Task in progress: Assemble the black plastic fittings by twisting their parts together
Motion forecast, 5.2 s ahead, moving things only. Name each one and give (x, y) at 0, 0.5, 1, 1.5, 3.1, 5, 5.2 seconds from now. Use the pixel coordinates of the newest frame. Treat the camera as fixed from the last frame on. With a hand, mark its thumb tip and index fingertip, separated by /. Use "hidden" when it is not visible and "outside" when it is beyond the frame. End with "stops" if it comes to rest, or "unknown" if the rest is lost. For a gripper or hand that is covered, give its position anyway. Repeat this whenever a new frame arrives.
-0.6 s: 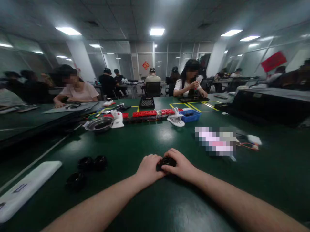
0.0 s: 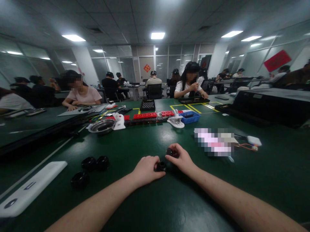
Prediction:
black plastic threaded fitting: (160, 167) (123, 178) (95, 182) (95, 180) stops
black plastic ring cap: (172, 153) (168, 158) (168, 158) (167, 160) hidden hidden hidden
black plastic threaded fitting: (89, 164) (89, 164) (89, 164) (89, 164) (89, 164) (114, 136) (143, 139)
left hand: (164, 173)/(158, 169) (126, 183)/(122, 178) (106, 182)/(93, 197) (102, 183)/(91, 199) (92, 175)/(84, 171) (120, 138)/(112, 138) (148, 142)/(141, 141)
right hand: (166, 157)/(169, 150) (165, 163)/(164, 154) (165, 164)/(164, 154) (164, 166)/(163, 157) (160, 182)/(155, 177) (161, 174)/(158, 175) (165, 169)/(161, 171)

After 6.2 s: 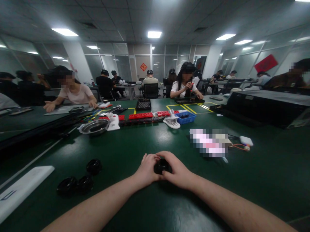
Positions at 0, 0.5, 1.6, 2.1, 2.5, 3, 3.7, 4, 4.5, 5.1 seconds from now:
right hand: (164, 172)/(157, 157) (165, 172)/(156, 158) (158, 174)/(160, 159) (159, 171)/(160, 159) (162, 170)/(158, 158) (162, 168)/(159, 156) (160, 170)/(160, 158) (164, 171)/(157, 156) (161, 171)/(159, 158) (159, 173)/(158, 154)

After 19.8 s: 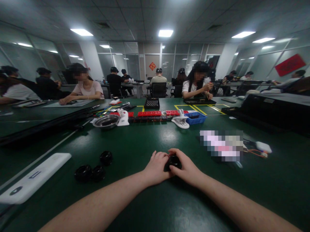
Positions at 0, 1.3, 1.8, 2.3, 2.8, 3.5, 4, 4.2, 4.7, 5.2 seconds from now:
left hand: (175, 173)/(173, 161) (174, 173)/(173, 163) (174, 173)/(172, 163) (174, 172)/(173, 163) (175, 173)/(173, 163) (175, 173)/(172, 161) (174, 172)/(172, 161) (172, 171)/(170, 160) (126, 148)/(121, 136) (78, 164)/(81, 156)
right hand: (174, 166)/(168, 152) (171, 165)/(170, 150) (170, 164)/(171, 149) (171, 164)/(171, 148) (172, 164)/(171, 149) (176, 167)/(169, 150) (172, 165)/(169, 150) (171, 166)/(169, 151) (176, 159)/(176, 146) (111, 156)/(119, 148)

